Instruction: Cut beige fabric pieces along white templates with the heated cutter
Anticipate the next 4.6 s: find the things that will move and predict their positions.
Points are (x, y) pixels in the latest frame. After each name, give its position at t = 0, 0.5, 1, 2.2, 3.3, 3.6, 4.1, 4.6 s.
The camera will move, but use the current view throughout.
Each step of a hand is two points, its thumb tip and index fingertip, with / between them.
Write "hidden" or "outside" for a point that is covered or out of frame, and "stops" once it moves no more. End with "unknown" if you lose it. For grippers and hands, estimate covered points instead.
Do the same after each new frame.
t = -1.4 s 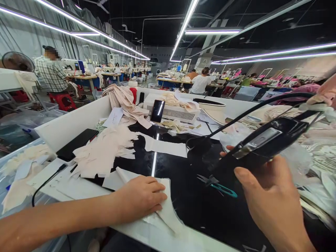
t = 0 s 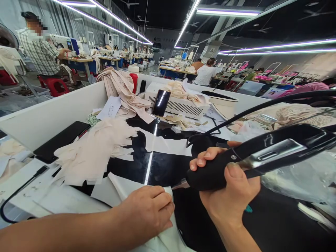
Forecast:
black heated cutter: (257, 157) (248, 153) (255, 155) (252, 158) (253, 157) (247, 157) (238, 153) (231, 154)
beige fabric piece with white template: (152, 217) (152, 217) (152, 216) (151, 217) (150, 216) (149, 217) (145, 212) (143, 210)
left hand: (175, 221)/(168, 209) (175, 222)/(169, 207) (176, 221)/(168, 208) (175, 222)/(171, 204) (174, 219)/(169, 201) (172, 216)/(170, 202) (170, 219)/(168, 201) (169, 219)/(166, 199)
right hand: (218, 154)/(225, 153) (213, 148)/(219, 150) (220, 153)/(219, 148) (214, 158)/(221, 145) (213, 155)/(219, 152) (209, 154)/(217, 147) (203, 153)/(213, 149) (196, 153)/(207, 146)

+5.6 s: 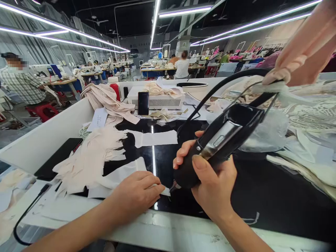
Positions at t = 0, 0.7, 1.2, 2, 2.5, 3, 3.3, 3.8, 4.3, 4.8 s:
black heated cutter: (218, 143) (227, 147) (228, 146) (220, 144) (227, 147) (231, 156) (233, 157) (239, 158) (238, 158) (237, 153)
beige fabric piece with white template: (129, 176) (133, 181) (134, 182) (131, 181) (133, 181) (129, 181) (130, 179) (131, 180) stops
left hand: (160, 188)/(163, 191) (180, 222)/(185, 211) (178, 228)/(168, 227) (175, 200)/(172, 195) (179, 220)/(178, 222) (166, 194)/(168, 196) (168, 195)/(167, 199) (172, 197)/(169, 200) (173, 198)/(168, 203) (171, 195)/(167, 204)
right hand: (189, 149)/(196, 139) (196, 149)/(205, 147) (196, 149)/(204, 149) (191, 146)/(199, 147) (195, 149)/(203, 148) (195, 160)/(203, 154) (196, 161)/(205, 155) (204, 167)/(208, 150) (205, 166)/(210, 147) (208, 155)/(217, 137)

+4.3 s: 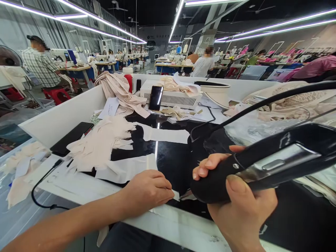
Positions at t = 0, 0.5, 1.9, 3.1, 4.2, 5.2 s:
black heated cutter: (265, 165) (264, 159) (263, 166) (259, 168) (251, 155) (248, 158)
beige fabric piece with white template: (136, 169) (137, 170) (137, 170) (142, 170) stops
left hand: (176, 194)/(168, 198) (173, 190)/(168, 198) (173, 189)/(169, 197) (165, 187)/(163, 191) stops
right hand: (223, 167)/(230, 149) (228, 156)/(240, 140) (222, 163)/(233, 147) (224, 161)/(238, 147) (210, 150)/(229, 140) (207, 155)/(223, 143)

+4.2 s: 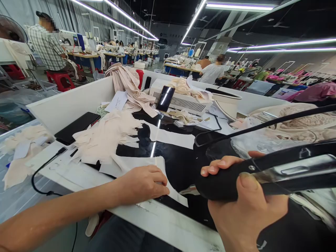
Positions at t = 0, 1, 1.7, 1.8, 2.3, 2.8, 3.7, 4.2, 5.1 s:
black heated cutter: (273, 174) (270, 177) (283, 177) (284, 176) (250, 150) (227, 146) (211, 139) (210, 144) (213, 146)
beige fabric piece with white template: (146, 169) (145, 169) (146, 169) (151, 172) (146, 175) (139, 176) (134, 180) stops
left hand: (166, 189)/(162, 194) (165, 189)/(162, 192) (163, 184)/(165, 184) (157, 176)/(160, 177) (144, 173)/(140, 178) (153, 175)/(172, 164) (151, 181)/(163, 168) (152, 183)/(167, 168) (154, 187)/(165, 168)
right hand: (227, 162)/(246, 153) (225, 166)/(240, 156) (233, 169)/(248, 161) (232, 166)/(246, 159) (213, 144)/(225, 149) (203, 139)/(216, 143) (190, 136)/(201, 137) (187, 141)/(198, 141) (187, 142)/(198, 144)

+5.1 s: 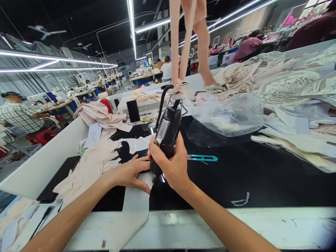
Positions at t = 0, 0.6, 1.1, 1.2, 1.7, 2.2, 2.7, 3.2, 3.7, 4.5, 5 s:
black heated cutter: (165, 137) (165, 139) (170, 136) (174, 136) (188, 133) (203, 137) (192, 129) (170, 124) (171, 125) (183, 126) (181, 128)
beige fabric piece with white template: (136, 204) (136, 208) (137, 205) (141, 200) (146, 195) (152, 198) (156, 197) stops
left hand: (155, 198)/(160, 172) (141, 183)/(146, 182) (142, 190)/(151, 193) (139, 192)/(151, 195) (142, 172)/(149, 171) (143, 181)/(151, 178) (145, 184)/(153, 181) (147, 185)/(154, 182) (148, 185)/(154, 183) (147, 185)/(154, 184) (152, 192)/(157, 192)
right hand: (146, 144)/(157, 141) (146, 145)/(159, 142) (149, 142)/(162, 140) (151, 141)/(165, 139) (159, 138)/(173, 136) (167, 143)/(181, 136) (157, 134)/(171, 126) (140, 132)/(153, 127) (141, 133)/(152, 128) (149, 133)/(161, 126) (148, 136)/(161, 129)

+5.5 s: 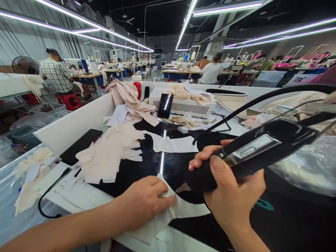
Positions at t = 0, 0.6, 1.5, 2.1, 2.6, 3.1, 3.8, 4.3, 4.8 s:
black heated cutter: (248, 154) (280, 164) (267, 170) (251, 164) (255, 157) (283, 146) stops
beige fabric piece with white template: (167, 209) (166, 206) (160, 200) (162, 202) (171, 200) (169, 177) (178, 140) stops
left hand: (161, 198)/(170, 201) (163, 195)/(172, 198) (168, 207)/(181, 208) (174, 206)/(184, 207) (177, 193)/(175, 192) (174, 145)/(177, 146) (159, 134)/(163, 132) (159, 138)/(163, 137) (163, 138)/(162, 136)
right hand: (204, 148)/(221, 146) (227, 155)/(250, 152) (230, 165)/(244, 163) (219, 158)/(231, 155) (224, 152)/(234, 149) unknown

